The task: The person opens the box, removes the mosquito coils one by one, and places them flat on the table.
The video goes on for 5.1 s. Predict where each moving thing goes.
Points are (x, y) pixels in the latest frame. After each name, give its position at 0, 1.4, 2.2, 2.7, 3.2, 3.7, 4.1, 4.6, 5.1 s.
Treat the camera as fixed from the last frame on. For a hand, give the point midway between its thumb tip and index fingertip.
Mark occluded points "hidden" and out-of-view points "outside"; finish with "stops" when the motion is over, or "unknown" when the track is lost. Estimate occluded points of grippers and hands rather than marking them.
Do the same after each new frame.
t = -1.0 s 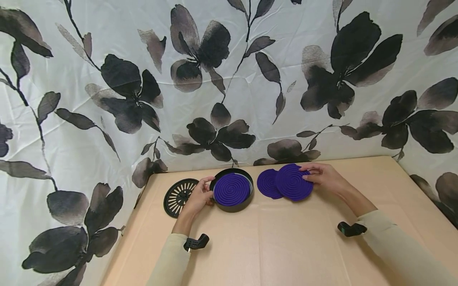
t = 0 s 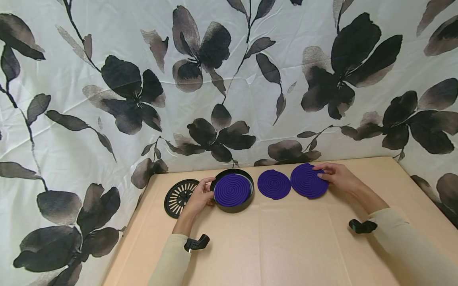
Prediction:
right hand: (317, 173) (322, 175) (313, 171) (301, 167) (291, 170) (278, 176) (268, 174) (257, 173) (251, 175)

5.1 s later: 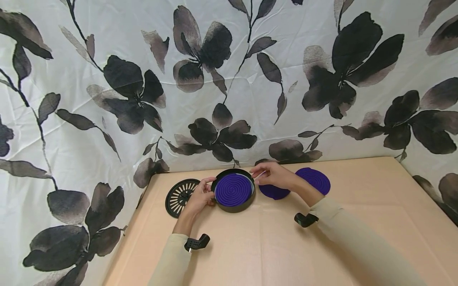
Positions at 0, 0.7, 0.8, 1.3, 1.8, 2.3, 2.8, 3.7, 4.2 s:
purple mosquito coil: (233, 190) (233, 190) (233, 190) (233, 192) (232, 192) (231, 191) (232, 190) (241, 183) (253, 182)
right hand: (253, 178) (242, 184) (240, 184) (235, 185) (234, 183) (235, 185) (236, 186) (248, 178) (261, 175)

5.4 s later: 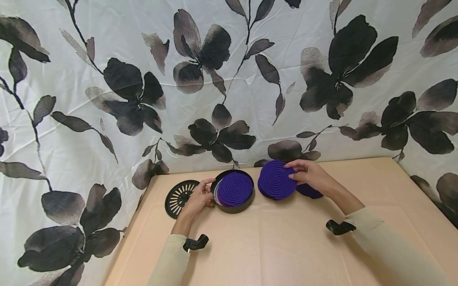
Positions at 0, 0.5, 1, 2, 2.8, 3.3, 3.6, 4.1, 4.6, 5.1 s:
purple mosquito coil: (278, 180) (286, 179) (297, 178) (319, 174) (335, 174) (344, 175) (348, 177) stops
right hand: (287, 173) (296, 172) (308, 171) (331, 168) (347, 167) (355, 166) (359, 168) (363, 170) stops

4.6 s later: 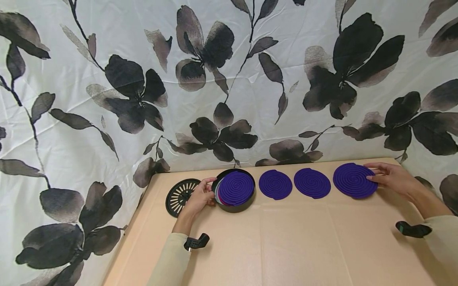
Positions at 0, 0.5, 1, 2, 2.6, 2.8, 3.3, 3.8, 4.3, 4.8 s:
right hand: (365, 173) (368, 173) (363, 172) (329, 167) (311, 166) (303, 167) (287, 169) (270, 168) (255, 171) (241, 178)

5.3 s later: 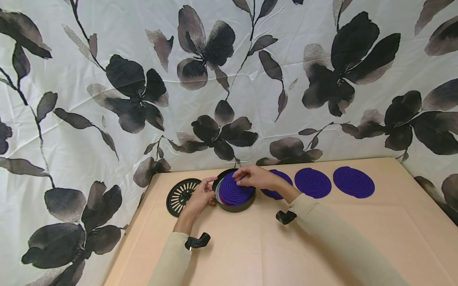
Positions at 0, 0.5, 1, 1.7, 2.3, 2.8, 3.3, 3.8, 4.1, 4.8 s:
purple mosquito coil: (238, 188) (238, 185) (237, 185) (233, 188) (232, 187) (232, 187) (239, 182) (251, 181) (257, 184) (269, 192)
right hand: (235, 181) (232, 180) (233, 180) (234, 179) (235, 180) (237, 179) (246, 174) (259, 173) (265, 177) (276, 185)

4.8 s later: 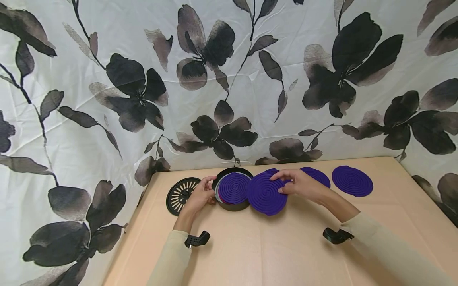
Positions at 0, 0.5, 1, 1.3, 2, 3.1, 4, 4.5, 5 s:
purple mosquito coil: (268, 194) (274, 202) (277, 210) (279, 211) (281, 215) stops
right hand: (275, 187) (281, 195) (284, 203) (285, 204) (287, 204) (287, 204) (274, 190) (261, 182) (251, 179)

